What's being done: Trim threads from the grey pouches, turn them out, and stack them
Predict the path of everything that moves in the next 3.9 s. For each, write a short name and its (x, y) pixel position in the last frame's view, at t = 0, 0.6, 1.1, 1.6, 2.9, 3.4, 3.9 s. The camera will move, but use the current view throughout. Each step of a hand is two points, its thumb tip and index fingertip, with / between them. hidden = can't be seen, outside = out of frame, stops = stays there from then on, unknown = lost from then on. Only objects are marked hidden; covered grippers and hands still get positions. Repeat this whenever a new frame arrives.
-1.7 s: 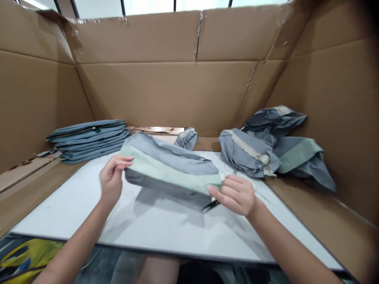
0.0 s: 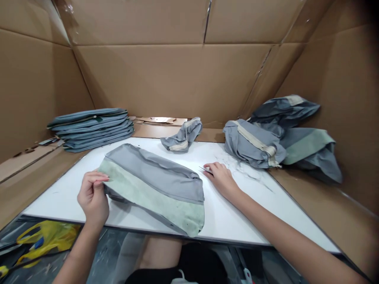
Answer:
grey zip pouch with green panel: (155, 188) (157, 185) (159, 182) (172, 163) (173, 162) (172, 155) (142, 150)
black thread snips: (209, 170) (221, 176) stops
left hand: (99, 178)/(106, 181) (109, 179)/(114, 183) (99, 170)/(108, 163) (118, 166)/(124, 157) (149, 155)/(147, 157) (131, 161)/(128, 150) (128, 142)/(109, 124)
right hand: (204, 171)/(204, 168) (224, 211)/(213, 214) (191, 172)/(189, 163) (216, 161)/(214, 157) (188, 179)/(198, 182) (195, 182)/(206, 158) (174, 172)/(167, 148)

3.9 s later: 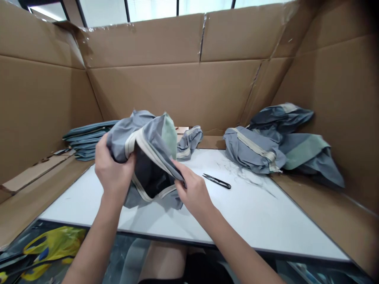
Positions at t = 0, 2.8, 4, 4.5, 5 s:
grey zip pouch with green panel: (148, 158) hidden (172, 196) (183, 199) (179, 184)

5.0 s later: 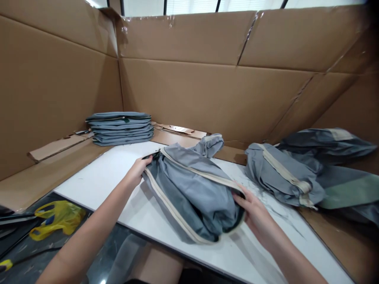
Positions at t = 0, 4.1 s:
grey zip pouch with green panel: (192, 192) (190, 176)
right hand: (230, 192)/(229, 179) (179, 138)/(175, 140)

